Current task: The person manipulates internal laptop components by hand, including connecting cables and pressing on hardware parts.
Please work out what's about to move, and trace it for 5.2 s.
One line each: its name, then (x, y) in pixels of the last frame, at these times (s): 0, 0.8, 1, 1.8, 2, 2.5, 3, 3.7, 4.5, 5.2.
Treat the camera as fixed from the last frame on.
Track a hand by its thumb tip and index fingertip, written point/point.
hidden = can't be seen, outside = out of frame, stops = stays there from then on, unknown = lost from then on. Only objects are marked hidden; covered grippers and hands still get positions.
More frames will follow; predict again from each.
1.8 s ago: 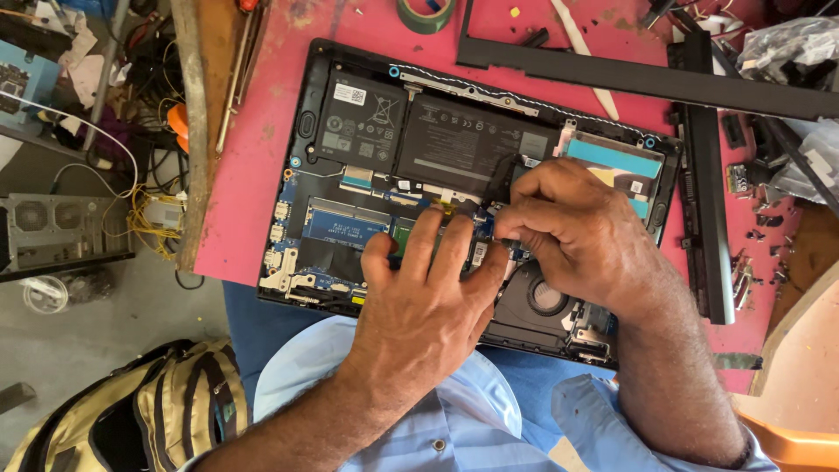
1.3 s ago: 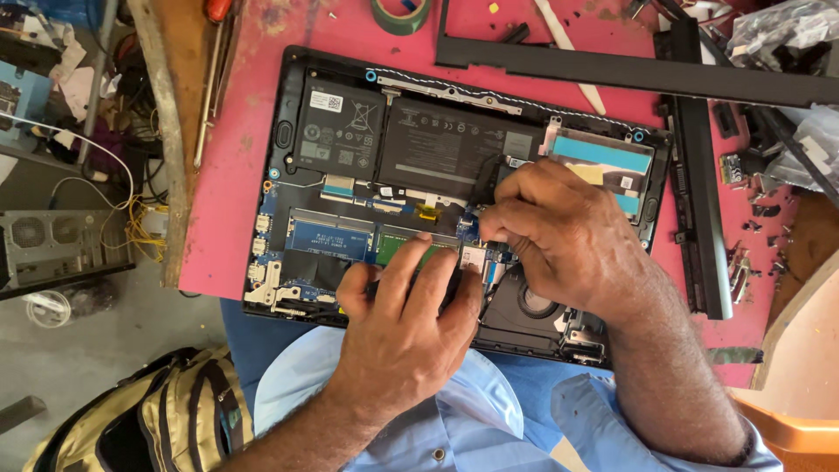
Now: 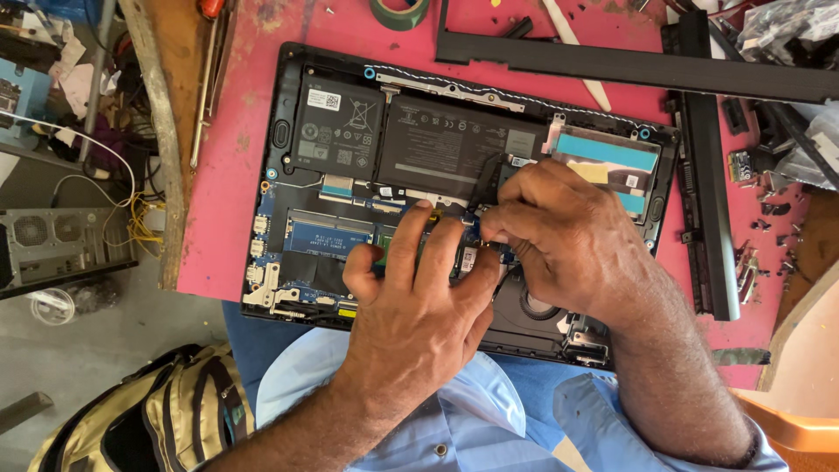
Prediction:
left hand: (486, 301)/(490, 259) (491, 294)/(488, 262) (488, 295)/(488, 262) (492, 286)/(482, 253) (487, 285)/(476, 247) (487, 289)/(489, 260) (489, 288)/(487, 257) (493, 291)/(488, 257) (496, 282)/(490, 256) (499, 285)/(495, 254)

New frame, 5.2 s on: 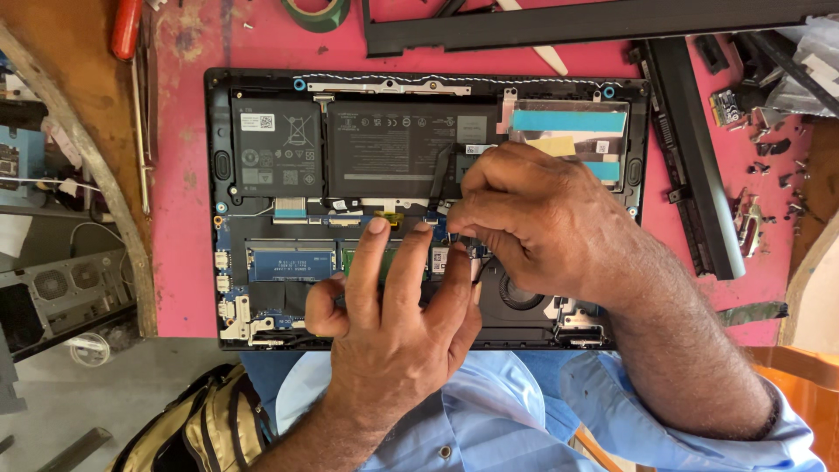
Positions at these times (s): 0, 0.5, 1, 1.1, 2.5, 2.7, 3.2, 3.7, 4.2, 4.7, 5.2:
thin white and black antenna cable: (451, 233) (451, 230) (452, 231) (451, 232) (447, 235) (454, 236) (470, 242) (478, 237) (480, 232) (459, 242) (447, 235)
left hand: (468, 285)/(456, 254) (462, 287)/(435, 257) (461, 285)/(437, 260) (461, 284)/(440, 261) (461, 275)/(449, 256) (469, 280)/(454, 255) (475, 283)/(456, 262) (476, 295)/(449, 264) (454, 324)/(427, 307) (363, 412)/(357, 410) (325, 398)/(319, 385)
right hand: (464, 236)/(457, 220) (491, 236)/(461, 219) (499, 240)/(460, 223) (498, 241)/(459, 222) (489, 232)/(455, 218) (475, 229)/(447, 204) (489, 239)/(462, 210) (505, 233)/(470, 199) (500, 231)/(479, 211) (498, 255)/(474, 242) (485, 248)/(455, 242)

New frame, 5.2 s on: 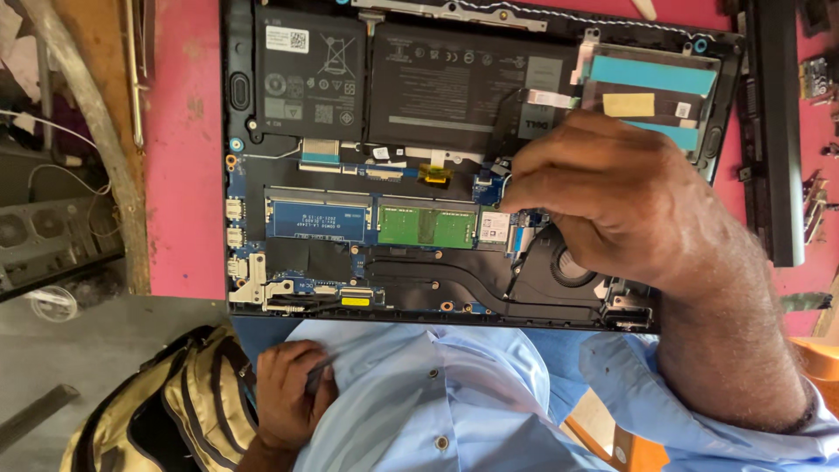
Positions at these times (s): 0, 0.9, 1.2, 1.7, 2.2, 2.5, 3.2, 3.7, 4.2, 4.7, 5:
thin white and black antenna cable: (505, 189) (506, 188) (513, 187) (519, 186) (517, 187) (520, 191) (518, 189) (522, 191) (520, 192) (517, 191) (521, 185)
left hand: (329, 367)/(323, 353) (340, 360)/(330, 340) (344, 359)/(335, 340) (348, 359)/(339, 341) (348, 358)/(340, 338) (349, 357)/(340, 337) (351, 357)/(343, 338) (352, 359)/(343, 338) (353, 360)/(343, 340) stops
right hand: (545, 206)/(517, 196) (535, 204)/(530, 191) (577, 193)/(537, 191) (551, 180)/(541, 190) (545, 186)/(539, 191) (568, 191)/(542, 194) (556, 191)/(534, 192) (553, 197)/(535, 197) (554, 203)/(523, 204) (551, 205)/(524, 209) (552, 196)/(520, 209)

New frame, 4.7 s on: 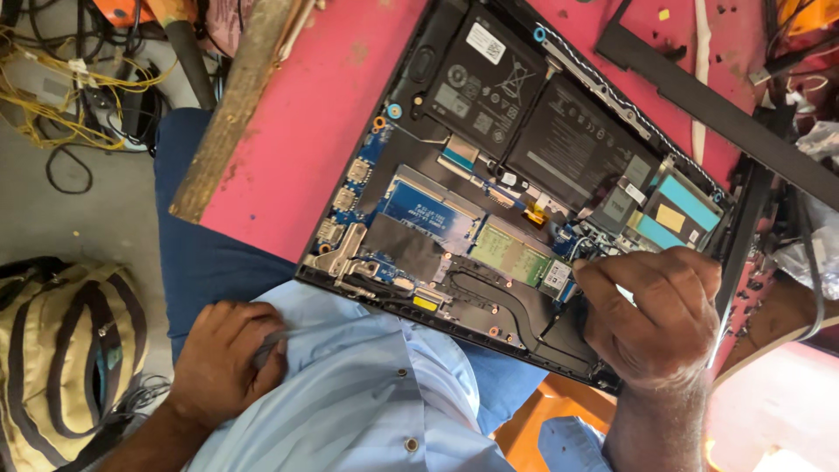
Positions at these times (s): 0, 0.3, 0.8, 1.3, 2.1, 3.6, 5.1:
right hand: (596, 272)/(584, 268) (595, 265)/(575, 266) (592, 261)/(576, 265) (593, 267)/(572, 261) (587, 266)/(571, 262) (593, 269)/(567, 263) (601, 264)/(581, 255)

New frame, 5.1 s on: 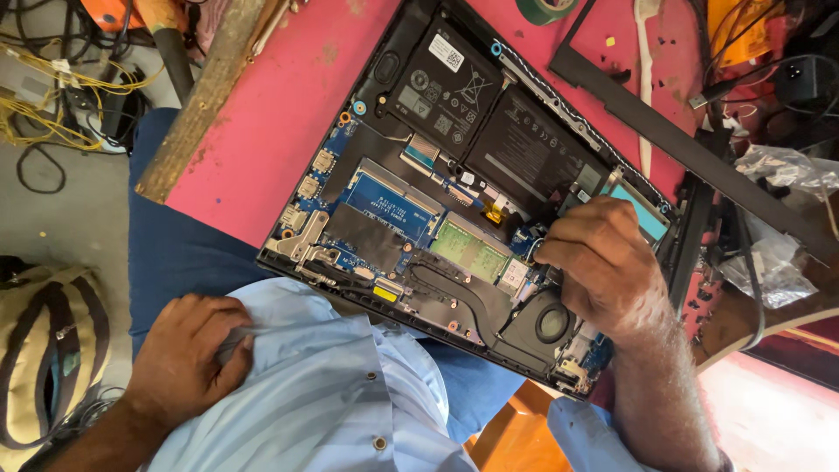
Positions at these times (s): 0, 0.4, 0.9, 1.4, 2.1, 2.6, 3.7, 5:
left hand: (248, 347)/(245, 322) (248, 343)/(241, 322) (468, 368)/(500, 316) (521, 308)/(539, 266) (513, 296)/(539, 267) (513, 299)/(531, 270) (500, 304)/(521, 278) (505, 296)/(526, 268)
right hand: (564, 258)/(543, 247) (554, 259)/(536, 247) (557, 253)/(543, 240) (559, 276)/(557, 247) (565, 276)/(566, 240) (568, 275)/(571, 241) (564, 281)/(572, 247) (563, 285)/(574, 264)

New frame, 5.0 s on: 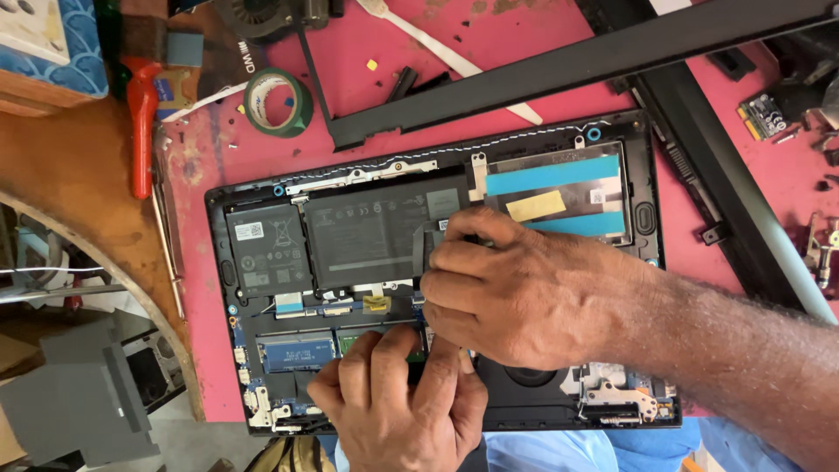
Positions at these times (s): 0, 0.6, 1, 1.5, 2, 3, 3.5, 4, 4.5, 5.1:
left hand: (458, 361)/(445, 328) (458, 360)/(446, 323) (462, 358)/(446, 321) (457, 363)/(439, 344) (459, 364)/(444, 343) (459, 363)/(447, 331) (459, 361)/(450, 322) (455, 367)/(448, 327) (453, 375)/(444, 343) (425, 460)/(399, 471)
right hand: (461, 336)/(459, 306) (465, 325)/(472, 310) (470, 326)/(471, 309) (472, 330)/(471, 308) (468, 331)/(466, 307) (467, 332)/(466, 310) (475, 329)/(463, 306) (473, 327)/(454, 303) (476, 335)/(442, 310) (487, 334)/(440, 309)

